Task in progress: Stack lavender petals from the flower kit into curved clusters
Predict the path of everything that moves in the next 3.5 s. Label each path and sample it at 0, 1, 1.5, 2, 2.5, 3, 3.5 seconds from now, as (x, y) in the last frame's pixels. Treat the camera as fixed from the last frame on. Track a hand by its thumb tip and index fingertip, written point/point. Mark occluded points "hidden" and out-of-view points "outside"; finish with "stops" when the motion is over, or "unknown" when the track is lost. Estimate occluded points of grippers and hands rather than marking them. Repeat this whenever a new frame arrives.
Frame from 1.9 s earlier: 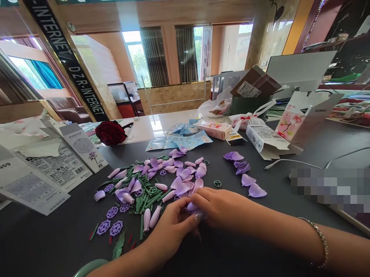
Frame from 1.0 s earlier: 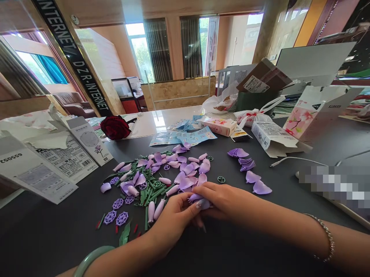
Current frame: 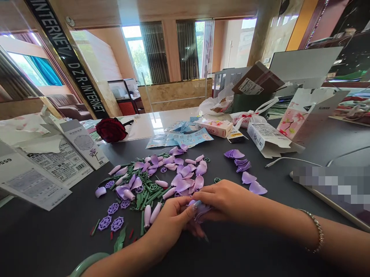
small cluster of lavender petals: (199, 207) (230, 138) (225, 143) stops
single lavender petal: (258, 189) (258, 189) (258, 189) (258, 189) (258, 189) (258, 186) (263, 183)
right hand: (200, 219)/(193, 205) (228, 140)/(229, 140) (224, 145)/(223, 144) (224, 144)/(223, 142) (227, 141)/(226, 134) (248, 186)/(246, 157) (258, 188)/(253, 166)

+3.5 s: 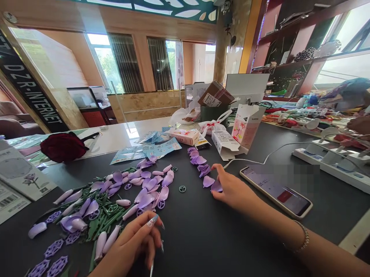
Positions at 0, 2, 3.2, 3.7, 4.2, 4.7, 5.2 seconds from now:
single lavender petal: (217, 186) (212, 186) (207, 166) (210, 166) hidden hidden hidden
single lavender petal: (208, 182) (209, 189) (203, 170) (204, 169) hidden hidden hidden
right hand: (214, 191)/(211, 172) (211, 193)/(204, 185) (204, 171)/(200, 165) (205, 170)/(201, 165) (205, 166)/(202, 165) (205, 161)/(204, 158) (206, 160)/(206, 159)

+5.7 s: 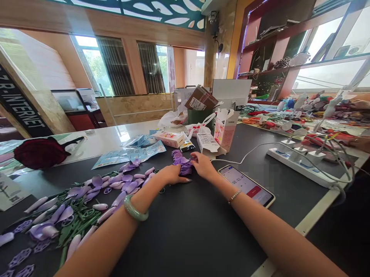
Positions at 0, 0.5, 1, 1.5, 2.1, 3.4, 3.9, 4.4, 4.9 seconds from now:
left hand: (183, 179)/(181, 174) (183, 179)/(180, 174) (184, 177)/(180, 172) (183, 175)/(180, 170) (186, 176)/(184, 170) (188, 176)/(187, 171) (188, 177)/(187, 170) (186, 177)/(184, 171) (186, 177)/(182, 170)
right hand: (187, 159)/(189, 155) (185, 167)/(186, 162) (187, 169)/(186, 164) (185, 169)/(185, 164) (193, 171)/(181, 165) (186, 173)/(184, 167) (183, 175)/(180, 168) (182, 171)/(182, 166) (183, 172)/(184, 167)

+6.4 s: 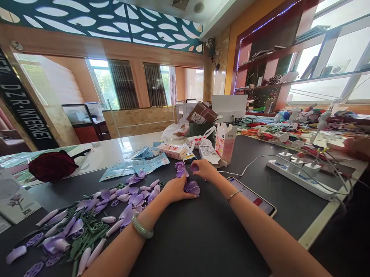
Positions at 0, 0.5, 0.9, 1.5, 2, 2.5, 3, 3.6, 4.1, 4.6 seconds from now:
left hand: (190, 191)/(186, 185) (189, 190)/(185, 184) (188, 188)/(184, 183) (187, 187)/(181, 183) (186, 180)/(182, 177) (185, 176)/(183, 171) (182, 175)/(180, 170) (180, 173)/(177, 170) stops
right hand: (189, 172)/(189, 167) (180, 176)/(180, 172) (181, 175)/(179, 170) (182, 173)/(181, 170) (184, 174)/(183, 169) (192, 191)/(185, 179) (188, 185)/(186, 175) (188, 176)/(189, 173) (189, 175)/(189, 171) (184, 176)/(185, 172)

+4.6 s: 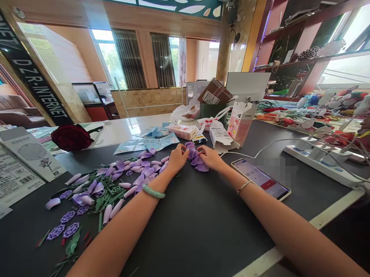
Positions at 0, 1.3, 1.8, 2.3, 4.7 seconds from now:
right hand: (194, 154)/(195, 151) (200, 163)/(201, 159) (203, 167)/(205, 166) (198, 159)/(200, 158) (205, 157)/(206, 148)

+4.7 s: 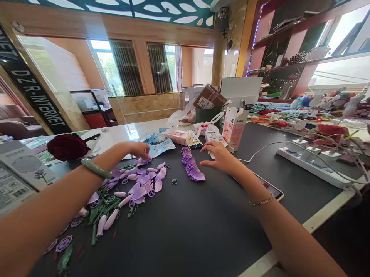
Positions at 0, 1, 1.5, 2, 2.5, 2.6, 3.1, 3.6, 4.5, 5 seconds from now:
loose lavender petal: hidden hidden hidden hidden (164, 170) (164, 170) (168, 173) (170, 174) (162, 163) (163, 161)
right hand: (198, 163)/(199, 154) (199, 167)/(199, 160) (196, 167)/(196, 161) (195, 168)/(196, 163) (196, 169)/(196, 164) (196, 169)/(196, 164) (196, 168)/(196, 164) (197, 165)/(196, 164) (176, 169)/(176, 163) (168, 169)/(170, 165)

